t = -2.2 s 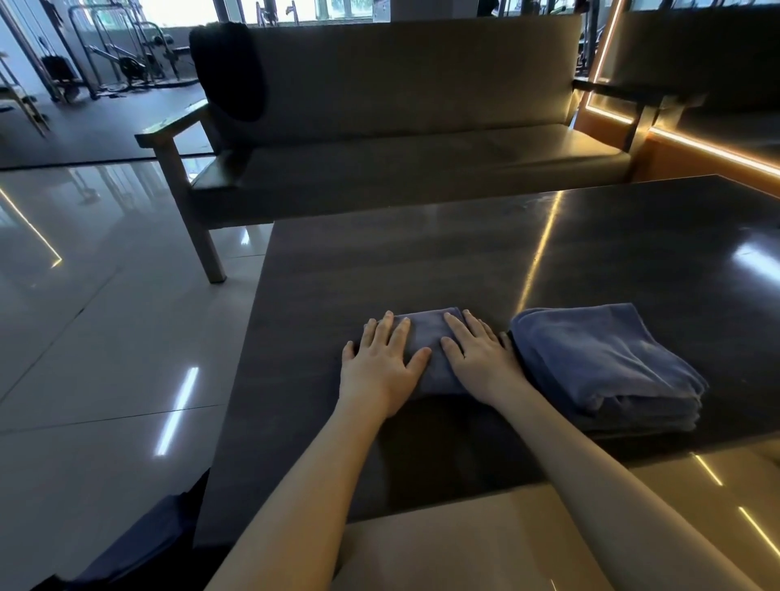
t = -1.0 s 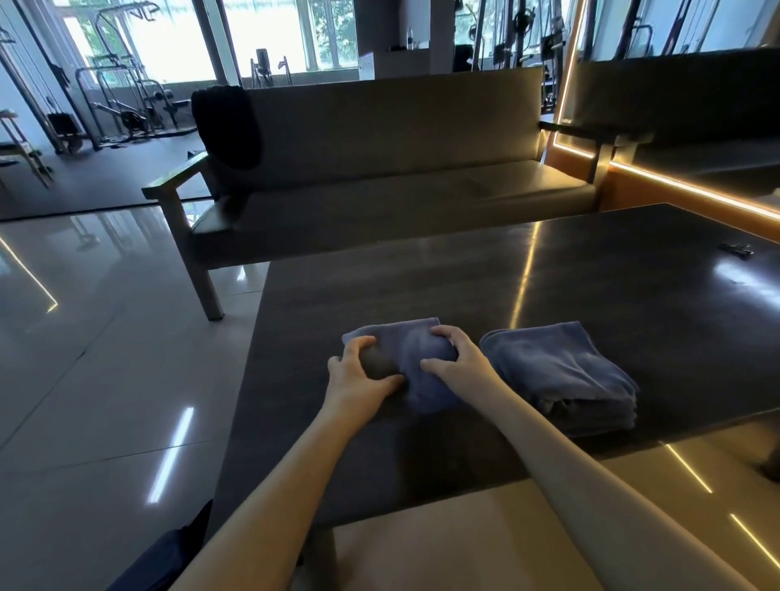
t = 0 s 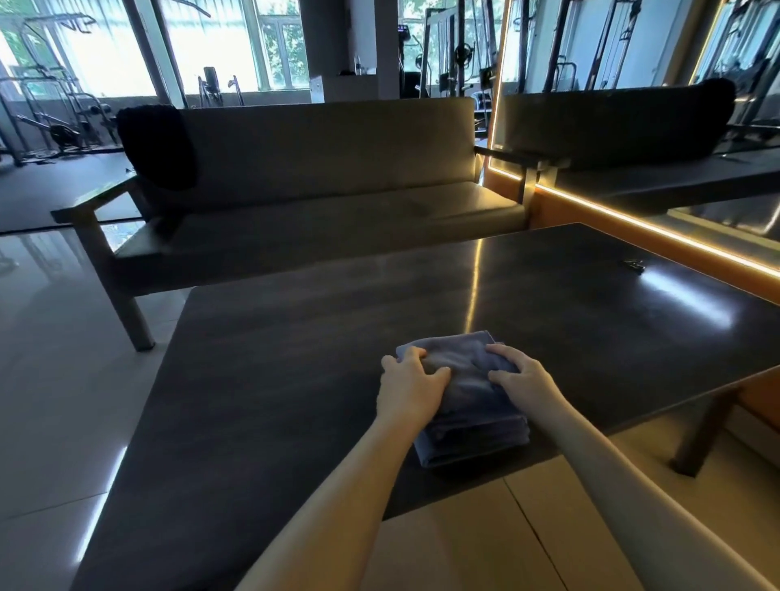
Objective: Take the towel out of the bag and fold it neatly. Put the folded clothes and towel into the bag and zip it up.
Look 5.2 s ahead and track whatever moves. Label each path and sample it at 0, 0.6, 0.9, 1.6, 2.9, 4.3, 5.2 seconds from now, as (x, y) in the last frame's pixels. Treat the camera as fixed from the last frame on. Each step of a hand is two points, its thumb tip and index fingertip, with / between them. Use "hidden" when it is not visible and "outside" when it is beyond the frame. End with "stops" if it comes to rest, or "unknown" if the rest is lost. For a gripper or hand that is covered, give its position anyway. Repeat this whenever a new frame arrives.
small folded blue towel: (461, 375) (458, 380) (458, 378) (458, 379) (406, 370) outside outside
folded blue clothes: (473, 439) (473, 439) (473, 439) (471, 436) (431, 383) outside outside
left hand: (449, 365)/(425, 345) (448, 375)/(425, 355) (443, 380)/(421, 359) (433, 384)/(418, 348) (410, 403)/(388, 348) outside outside
right hand: (487, 374)/(484, 344) (471, 376)/(485, 381) (461, 361)/(490, 381) (451, 362)/(485, 388) (419, 365)/(446, 312) outside outside

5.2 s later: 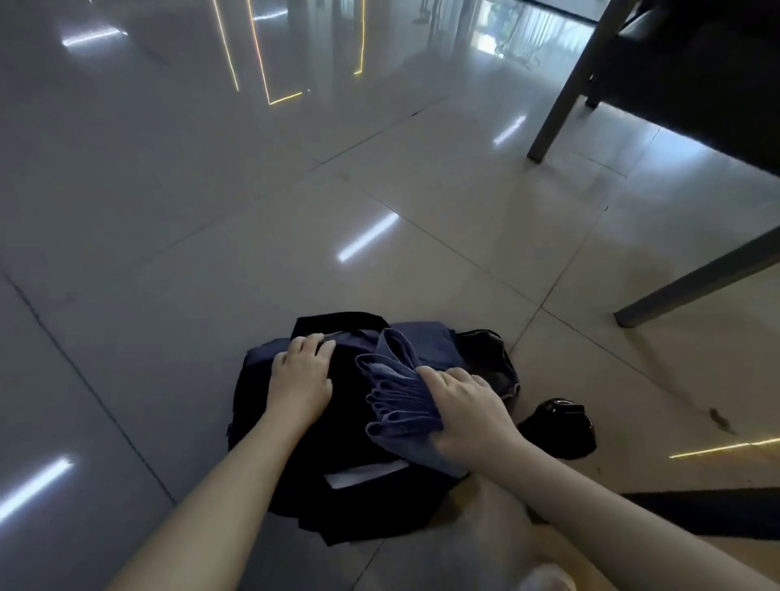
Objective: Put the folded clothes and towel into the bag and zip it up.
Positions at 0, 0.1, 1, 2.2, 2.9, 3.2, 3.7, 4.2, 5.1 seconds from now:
small folded blue towel: (408, 429) (401, 430) (374, 404) (367, 368) (359, 389) (355, 391) hidden hidden hidden
folded blue clothes: (408, 396) (398, 397) (375, 378) (378, 350) (370, 370) (359, 378) (374, 392) (371, 399) (357, 399)
navy duffel bag: (360, 426) (355, 428) (355, 423) (362, 411) (363, 426) (360, 428) (363, 434) (361, 441) (357, 439)
left hand: (326, 372)/(331, 334) (323, 368)/(328, 328) (309, 322)/(309, 322) (332, 459)/(341, 456) (355, 470)/(367, 461) (327, 427)/(336, 411) (369, 400)/(362, 373) (381, 414)/(391, 390) (389, 408)/(379, 376)
right hand: (421, 420)/(413, 364) (414, 426)/(404, 370) (401, 399)/(385, 362) (383, 397)/(392, 356) (333, 379)/(370, 347) (348, 394)/(345, 387) (438, 371)/(425, 372) (429, 348)/(429, 349) (431, 369)/(437, 333)

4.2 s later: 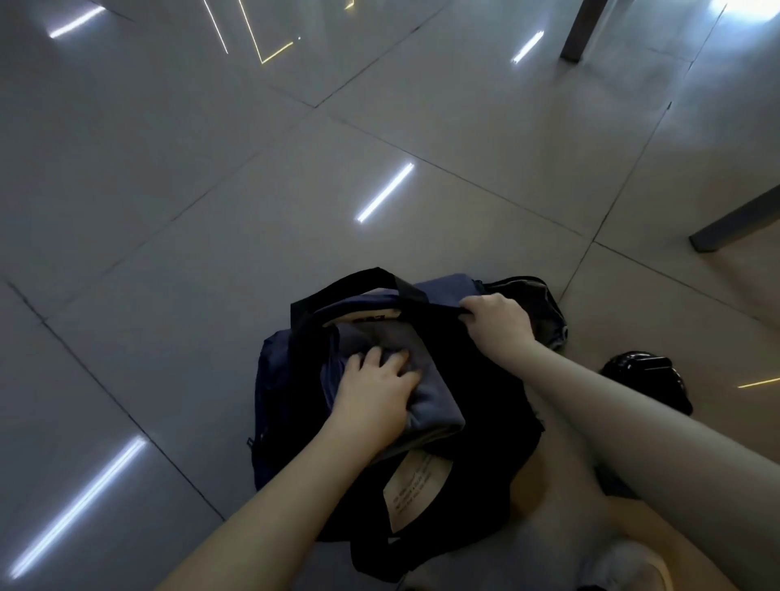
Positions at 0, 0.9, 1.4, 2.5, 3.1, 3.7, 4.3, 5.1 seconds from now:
folded blue clothes: (396, 384) (379, 385) (376, 386) (371, 432) stops
navy duffel bag: (396, 420) (391, 417) (389, 413) (385, 414) (388, 406) (375, 414) (365, 451) (370, 439)
left hand: (413, 395)/(422, 363) (422, 387)/(406, 349) (420, 382)/(407, 341) (338, 447)/(327, 416) (277, 407)/(273, 368) (246, 450)/(247, 431) (248, 480)/(257, 428) (570, 410)/(555, 369)
right hand: (463, 308)/(464, 309) (468, 332)/(471, 288) (467, 321)/(474, 284) (480, 268)/(487, 284) (467, 393)/(457, 380) (503, 398)/(515, 398) (495, 426)/(475, 396) (668, 432)/(689, 392)

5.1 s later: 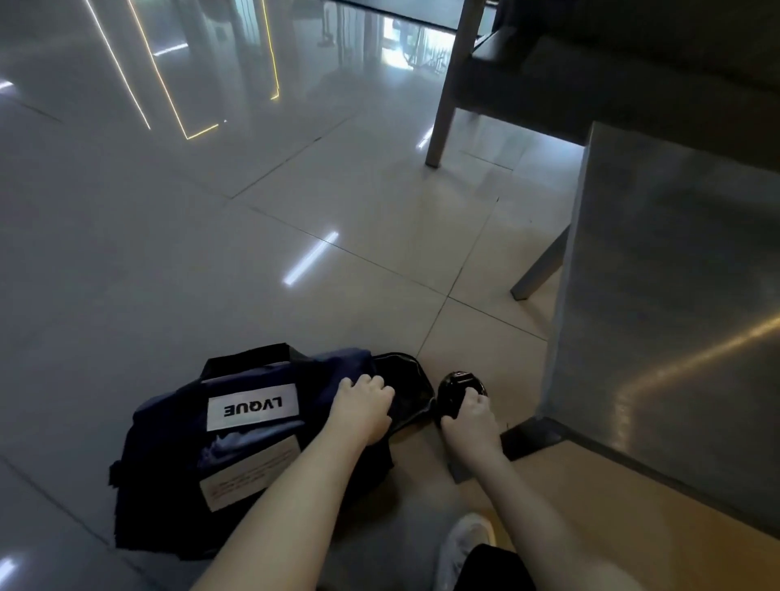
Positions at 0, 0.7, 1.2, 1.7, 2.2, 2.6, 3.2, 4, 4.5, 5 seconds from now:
glossy black bottle: (459, 396) (456, 393) (446, 387) (411, 378) (404, 379) (394, 383) hidden hidden hidden hidden
left hand: (390, 409)/(386, 386) (389, 394)/(390, 375) (370, 406)/(376, 387) (359, 405)/(362, 391) (356, 399)/(357, 395) (362, 382)/(365, 384) (368, 368)/(374, 364) (375, 368)/(381, 367) (358, 362)/(365, 357) (288, 398)/(289, 390)
right hand: (451, 416)/(467, 391) (436, 399)/(480, 373) (429, 404)/(464, 371) (400, 404)/(421, 355) (389, 400)/(416, 361) (382, 410)/(407, 364) (361, 388)/(368, 390) (364, 410)/(355, 412) (384, 402)/(369, 396) (375, 373)/(375, 367)

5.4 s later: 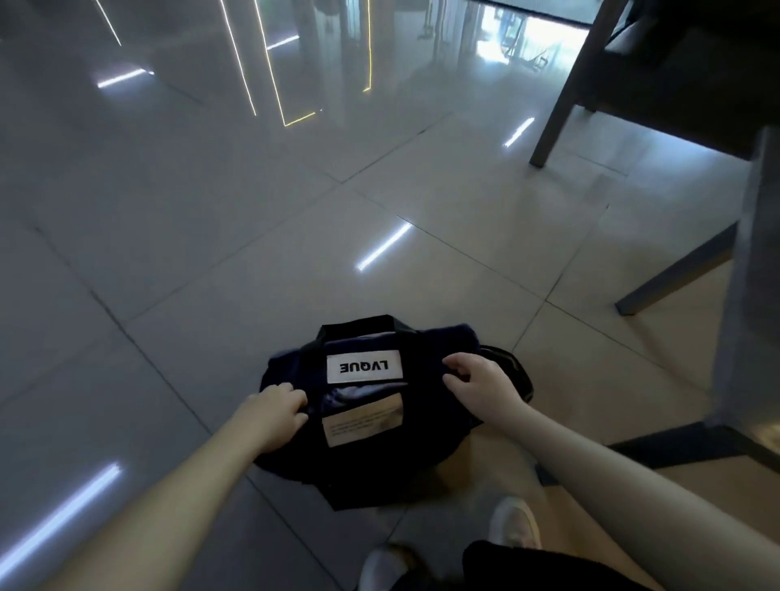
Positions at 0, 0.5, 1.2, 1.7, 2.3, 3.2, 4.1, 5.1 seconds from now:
navy duffel bag: (372, 408) (367, 405) (378, 401) stops
left hand: (309, 406)/(307, 394) (246, 429)/(241, 417) (265, 403)/(263, 396) (257, 402)/(263, 396) (260, 401)/(267, 393) (267, 397)/(267, 395) (254, 401)/(250, 399) (372, 398)/(371, 373)
right hand: (444, 372)/(442, 356) (336, 392)/(331, 383) (294, 393)/(289, 377) (272, 405)/(270, 386) (278, 399)/(281, 401) (278, 392)/(283, 397) (324, 394)/(328, 393) (386, 384)/(390, 388)

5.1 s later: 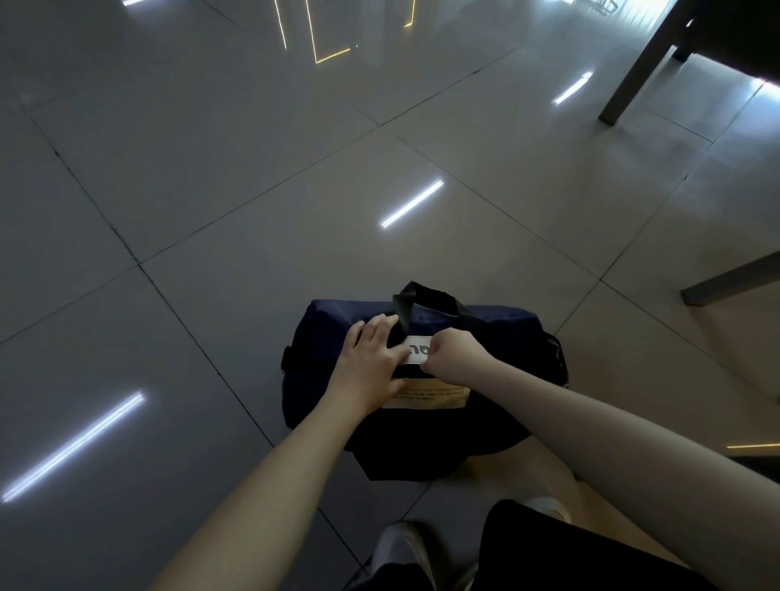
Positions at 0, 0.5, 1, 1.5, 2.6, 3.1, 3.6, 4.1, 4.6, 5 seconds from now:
navy duffel bag: (420, 380) (423, 381) (416, 382) (412, 382) (410, 377) (393, 381) (386, 381) (398, 377) (406, 376) (415, 368)
left hand: (408, 373)/(409, 345) (406, 361)/(400, 356) (390, 375)/(387, 366) (485, 375)/(480, 351) (522, 360)/(514, 341) (534, 346)/(539, 314) (531, 337)/(538, 308) (529, 337)/(532, 302) (523, 313)/(525, 310) (516, 310)/(509, 317)
right hand: (426, 360)/(429, 364) (430, 365)/(434, 371) (483, 365)/(497, 374) (502, 371)/(512, 381) (570, 352)/(564, 368) (562, 371)/(573, 365) (550, 366)/(568, 352) (558, 336)/(559, 343) (524, 336)/(517, 343) (511, 357)/(504, 353)

